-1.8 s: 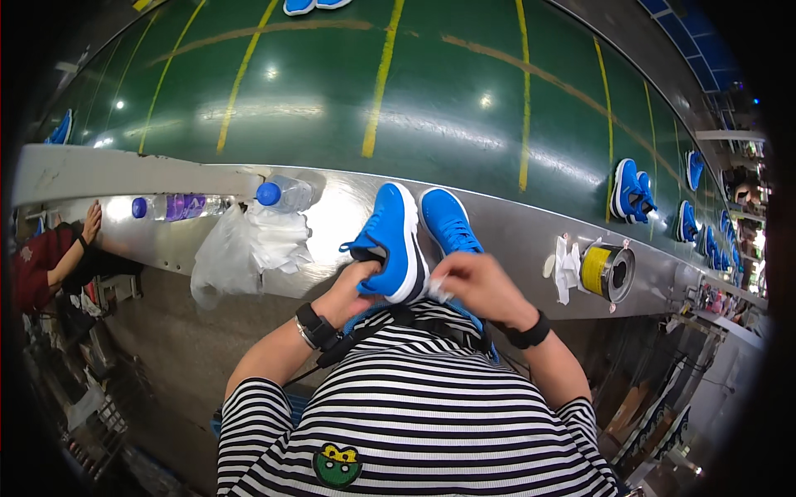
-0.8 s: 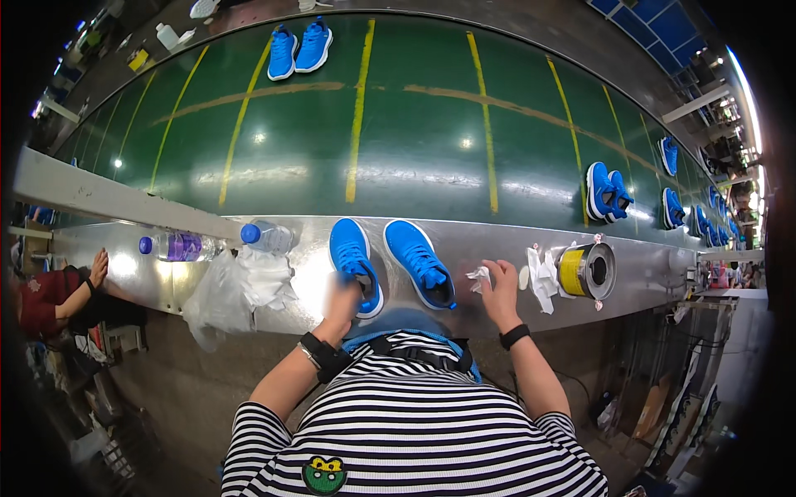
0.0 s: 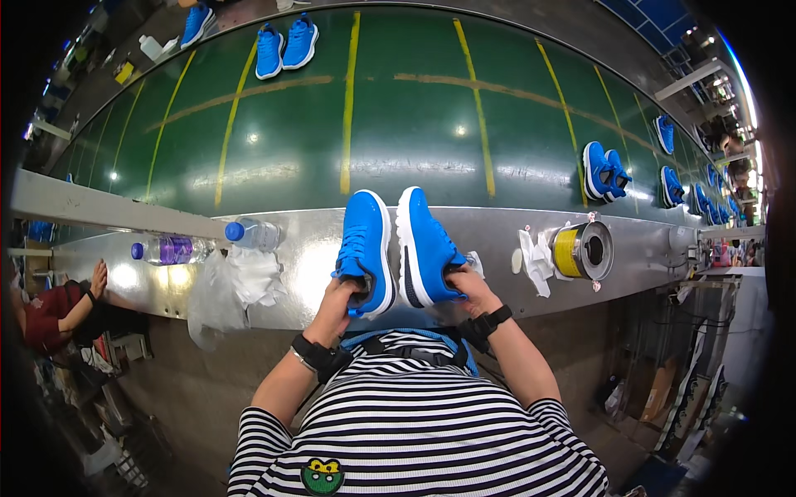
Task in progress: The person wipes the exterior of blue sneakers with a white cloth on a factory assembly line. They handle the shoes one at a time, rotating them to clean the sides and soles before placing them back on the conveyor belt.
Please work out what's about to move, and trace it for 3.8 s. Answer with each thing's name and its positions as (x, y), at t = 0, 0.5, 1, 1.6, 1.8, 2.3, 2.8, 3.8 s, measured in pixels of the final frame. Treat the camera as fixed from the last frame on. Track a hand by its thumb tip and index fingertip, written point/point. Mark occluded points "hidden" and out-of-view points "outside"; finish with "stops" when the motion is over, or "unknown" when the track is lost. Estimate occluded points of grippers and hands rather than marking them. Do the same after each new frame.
blue sneaker with white sole: (425, 248) (430, 249) (430, 255) (419, 286) (419, 290) (422, 293) (420, 295) (408, 274)
small white cloth: (474, 262) (474, 262) (474, 262) (471, 264) (464, 266) (425, 252) (420, 243) (476, 240)
left hand: (358, 285)/(363, 273) (366, 285)/(361, 256) (343, 287)/(334, 254) (412, 284)/(405, 277) (413, 288)/(401, 283) (417, 295)/(403, 284) (414, 298)/(404, 286) (337, 287)/(336, 269)
right hand: (441, 278)/(434, 266) (442, 283)/(440, 263) (440, 285)/(433, 268) (473, 280)/(472, 264) (468, 268)/(465, 258) (429, 254)/(426, 252) (430, 246)/(427, 245) (373, 338)/(361, 305)

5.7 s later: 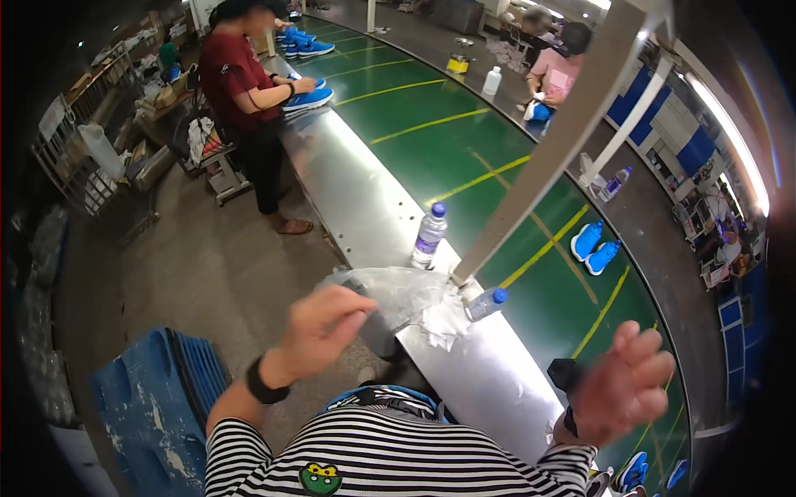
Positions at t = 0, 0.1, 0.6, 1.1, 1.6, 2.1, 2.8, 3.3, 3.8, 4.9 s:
left hand: (364, 324)/(374, 313) (316, 323)/(329, 310) (226, 472)/(213, 477) unknown
right hand: (603, 428)/(602, 407) (585, 474)/(590, 451) (536, 404)/(535, 402) (705, 423)/(698, 408) (706, 390)/(694, 399) (717, 371)/(678, 394) (583, 164)/(614, 172) (619, 197)/(637, 216) (569, 199)/(591, 211) (448, 158)/(463, 161)

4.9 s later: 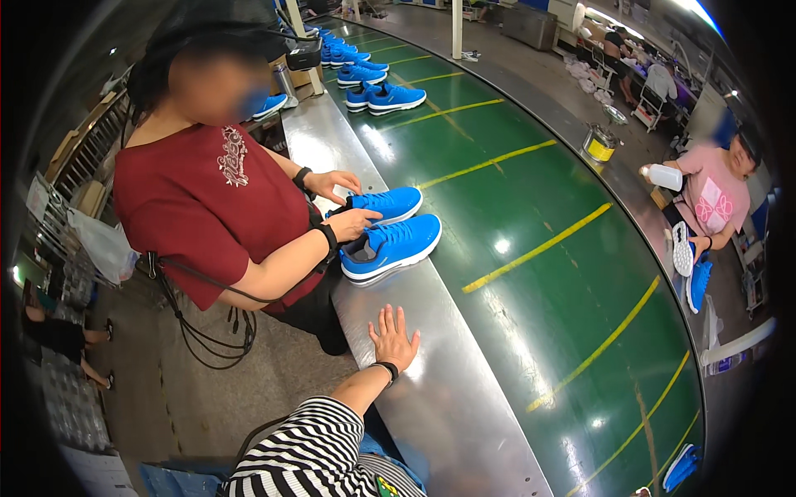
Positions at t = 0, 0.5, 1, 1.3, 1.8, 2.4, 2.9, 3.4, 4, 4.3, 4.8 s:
blue sneaker with white sole: (386, 205) (386, 205) (386, 205) (386, 205) (386, 205) (386, 205) (386, 205) (386, 205) (391, 222) (377, 253) outside
blue sneaker with white sole: (392, 247) (392, 247) (392, 247) (392, 247) (392, 247) (392, 247) (392, 247) (392, 247) (390, 260) (388, 288) outside
right hand: (602, 422)/(616, 417) (596, 413)/(610, 407) (592, 411)/(606, 404) (589, 410)/(604, 402) (587, 413)/(601, 404) (586, 416)/(601, 405) (582, 411)/(596, 399) (574, 423)/(591, 409) unknown

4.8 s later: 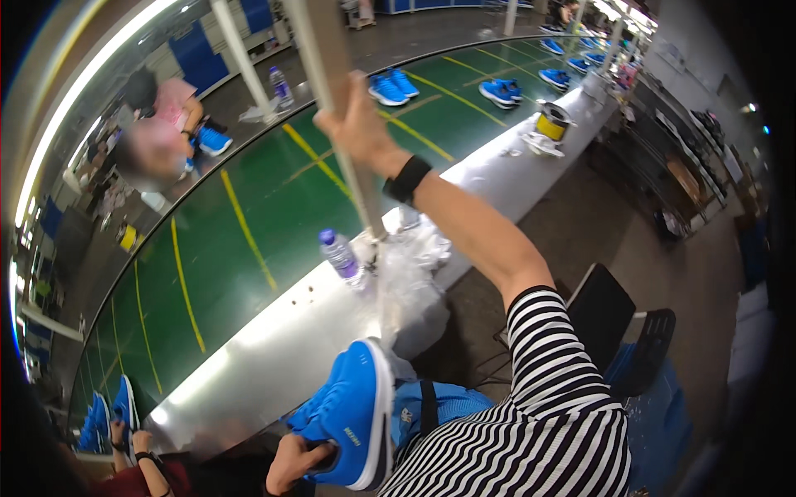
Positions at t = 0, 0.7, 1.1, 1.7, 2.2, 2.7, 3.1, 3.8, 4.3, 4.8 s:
blue sneaker with white sole: (320, 400) (516, 94) (497, 102) (495, 99) (495, 91) (493, 82) (491, 70) (490, 68) (489, 86) (486, 110)
blue sneaker with white sole: (354, 414) (528, 107) (505, 117) (509, 118) (508, 118) (510, 111) (506, 101) (498, 109) (496, 114) (495, 128)
left hand: (329, 447)/(329, 443) (493, 220)/(480, 216) (478, 224)/(464, 219) (482, 218)/(476, 213) (487, 207)/(475, 199) (480, 196)/(466, 195) (476, 210)/(455, 183) (480, 217)/(460, 186) (485, 206)/(451, 200) (458, 211)/(451, 222)
right hand: (318, 119)/(358, 74) (509, 216)/(514, 185) (503, 205)/(497, 186) (521, 179)/(512, 185) (520, 167)/(509, 176) (523, 157)/(511, 162) (532, 154)/(514, 139) (527, 167)/(510, 146) (512, 176)/(502, 158) (505, 165)/(498, 174)

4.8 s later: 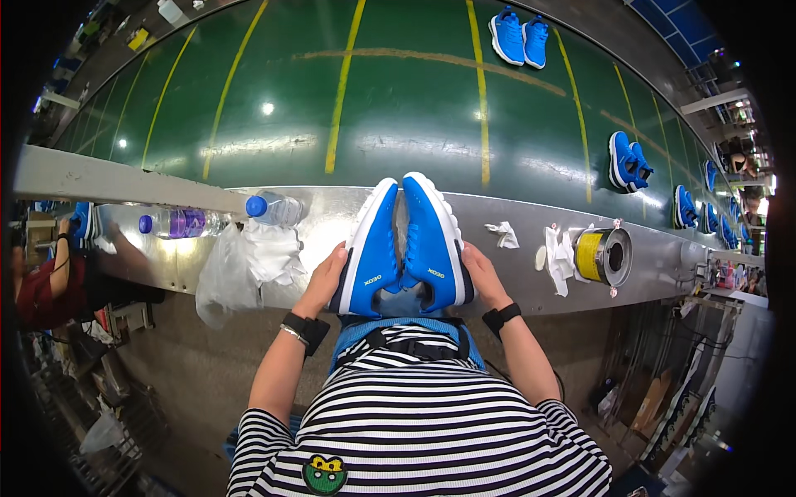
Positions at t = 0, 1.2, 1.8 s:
blue sneaker with white sole: (369, 251) (364, 221) (367, 209)
blue sneaker with white sole: (433, 245) (456, 212) (469, 205)
left hand: (342, 250)/(343, 243) (339, 203)/(356, 211) (343, 188)/(366, 200)
right hand: (466, 249)/(457, 242) (489, 213)/(471, 212) (502, 202)/(477, 201)

